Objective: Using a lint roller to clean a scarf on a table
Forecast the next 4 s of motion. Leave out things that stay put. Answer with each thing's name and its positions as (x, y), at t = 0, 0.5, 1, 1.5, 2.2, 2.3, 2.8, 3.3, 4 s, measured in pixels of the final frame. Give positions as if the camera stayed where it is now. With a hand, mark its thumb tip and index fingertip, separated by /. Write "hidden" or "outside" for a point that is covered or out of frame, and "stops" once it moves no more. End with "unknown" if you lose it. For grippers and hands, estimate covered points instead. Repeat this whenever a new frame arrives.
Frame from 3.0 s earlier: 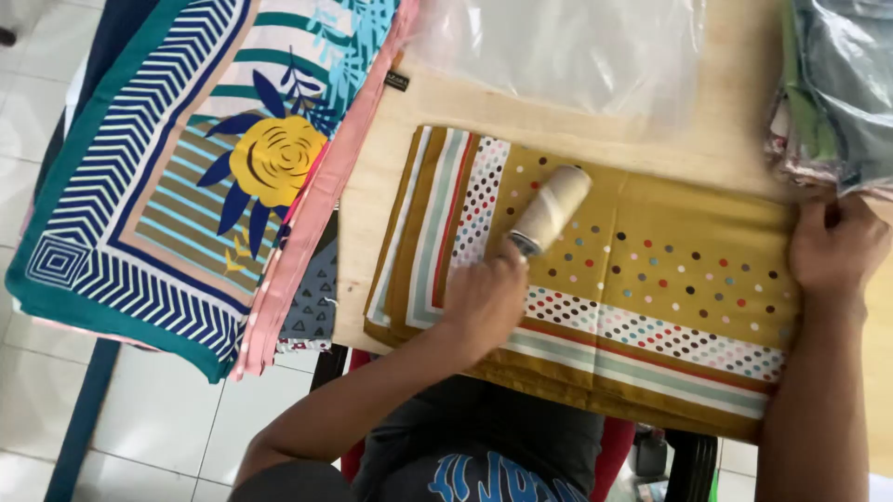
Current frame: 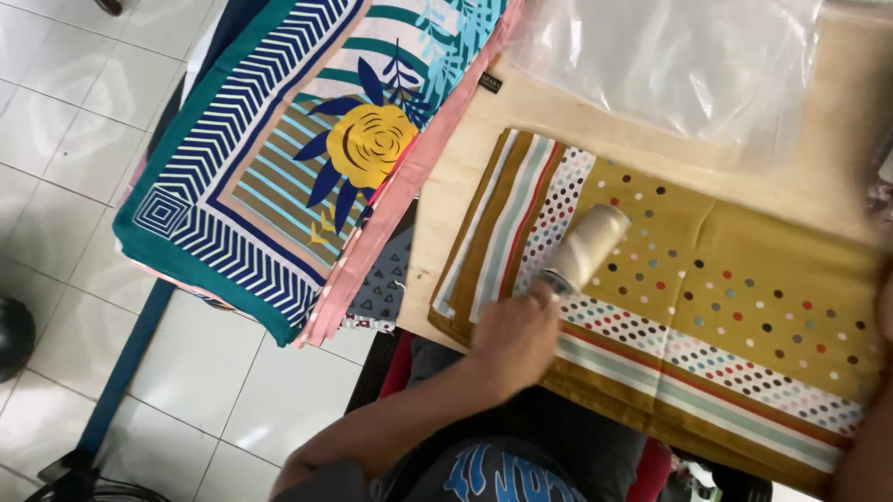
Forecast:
lint roller: (579, 255) (572, 260) (404, 222) (562, 245) (499, 249) (453, 238) (496, 248) (509, 254) (514, 289)
left hand: (544, 323)/(532, 293) (552, 326)/(526, 302) (408, 276)/(374, 258) (524, 307)/(514, 281) (480, 303)/(454, 288) (440, 294)/(418, 280) (485, 301)/(461, 301) (500, 309)/(479, 312) (493, 349)/(480, 352)

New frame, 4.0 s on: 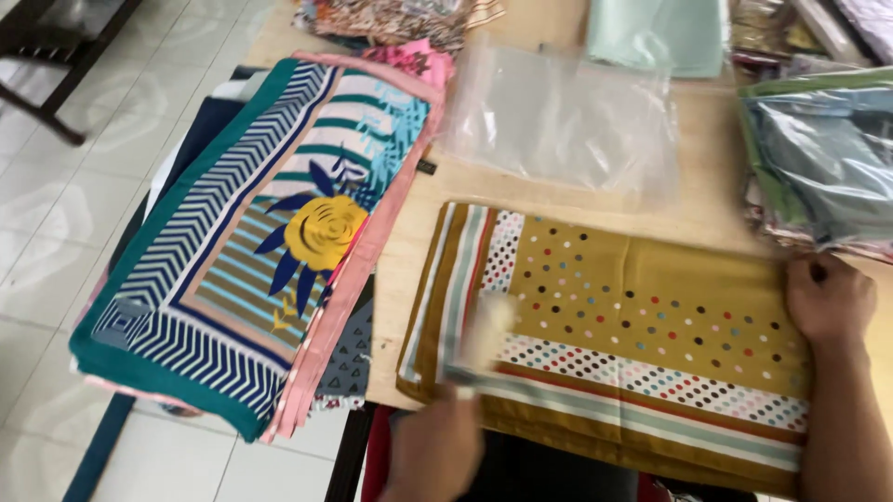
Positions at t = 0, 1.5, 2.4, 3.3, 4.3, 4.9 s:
lint roller: (481, 342) (400, 288) (833, 460) outside (873, 438) (825, 384)
left hand: (470, 402)/(460, 408) (421, 362)/(432, 346) (583, 342)/(571, 315) stops
right hand: (801, 261)/(796, 264) (801, 258)/(811, 264) outside outside outside (851, 444)/(870, 487)

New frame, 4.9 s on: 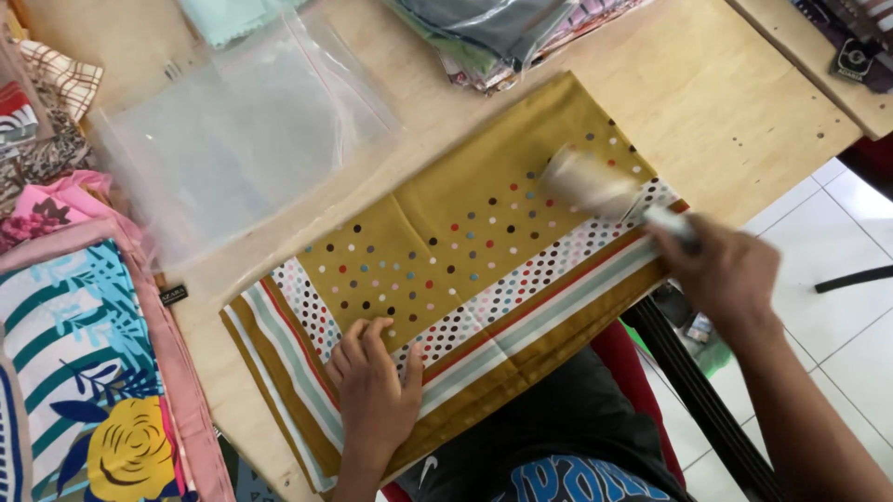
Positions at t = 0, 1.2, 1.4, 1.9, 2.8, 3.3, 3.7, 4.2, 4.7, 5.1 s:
lint roller: (608, 192) (575, 139) (559, 161) (578, 132) (545, 185) (565, 139) (574, 124) (548, 173) (573, 131) (551, 166)
left hand: (416, 347)/(388, 327) (296, 262)/(292, 255) stops
right hand: (653, 228)/(686, 247) (663, 150)/(649, 193) (643, 163)/(635, 193) (660, 152)/(648, 198) (635, 167)/(646, 217) (649, 159)/(653, 204) (650, 157)/(648, 205) (640, 164)/(643, 209) (654, 157)/(651, 207) (638, 166)/(642, 217)

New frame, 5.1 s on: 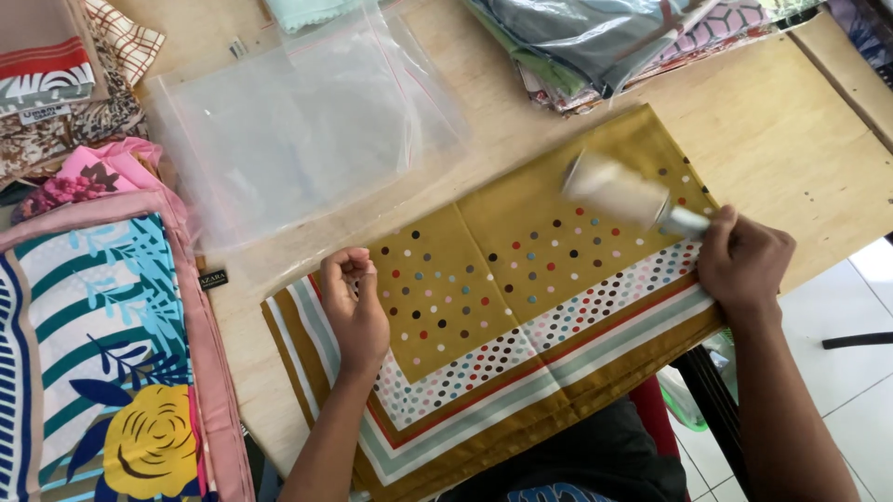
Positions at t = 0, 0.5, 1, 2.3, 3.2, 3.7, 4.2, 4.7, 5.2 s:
lint roller: (628, 197) (626, 194) (618, 212) (633, 189) (671, 148) (646, 171) (628, 124) (475, 111) (483, 143)
left hand: (366, 268)/(366, 256) (360, 265)/(362, 259) (360, 267)/(362, 257) (367, 264)/(366, 255) (367, 266)/(366, 256) (369, 265)/(367, 254) (357, 275)/(359, 264) (354, 284)/(357, 280) (358, 290)/(359, 285)
right hand: (724, 209)/(722, 261) (728, 203)/(726, 248) (717, 212)/(709, 251) (728, 207)/(718, 255) (748, 197)/(730, 248) (751, 196)/(732, 248) (686, 188)/(685, 207) (506, 136)/(487, 92) (502, 159)/(478, 118)

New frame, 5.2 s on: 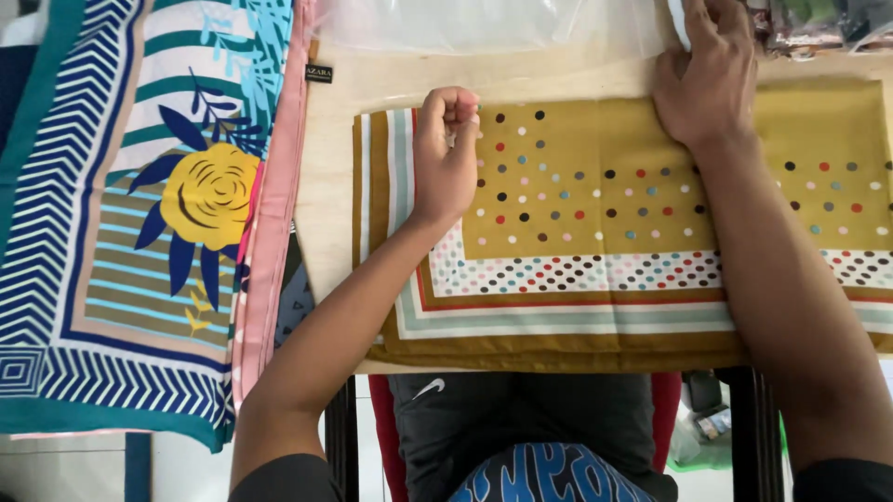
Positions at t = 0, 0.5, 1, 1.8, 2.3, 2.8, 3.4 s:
lint roller: (678, 17) outside outside stops
mustard polka-dot scarf: (604, 234) (604, 234) (604, 234) (607, 231) (622, 145) (580, 184) (569, 193)
left hand: (470, 117)/(475, 108) (444, 103)/(451, 94) (392, 110)/(393, 96) (396, 121)/(391, 114) (314, 42)/(327, 30) (318, 308)/(315, 268) (490, 428)/(483, 425)
right hand: (683, 53)/outside (695, 52)/outside outside/(879, 62) (882, 74)/outside unknown

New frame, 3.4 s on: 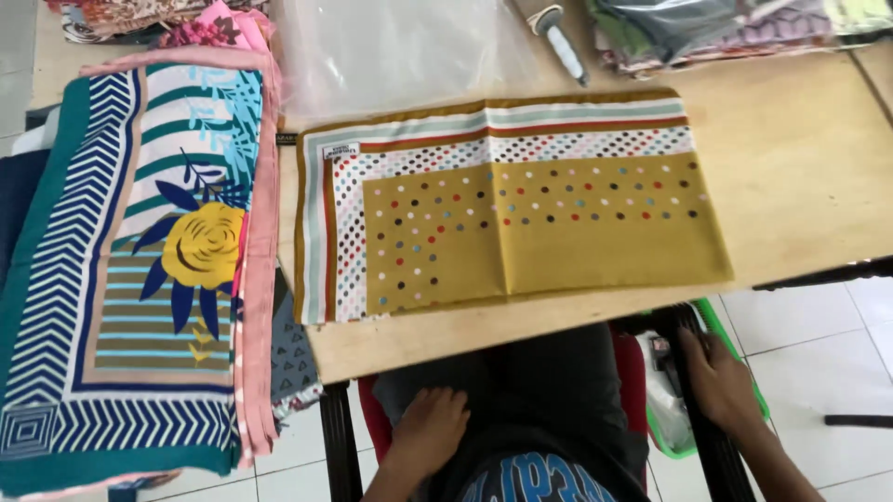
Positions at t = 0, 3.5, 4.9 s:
left hand: (466, 413)/(460, 413) (366, 319)/(362, 290) (310, 325)/(311, 314)
right hand: (685, 333)/(694, 341) (712, 244)/(719, 239) (719, 249)/(725, 263)

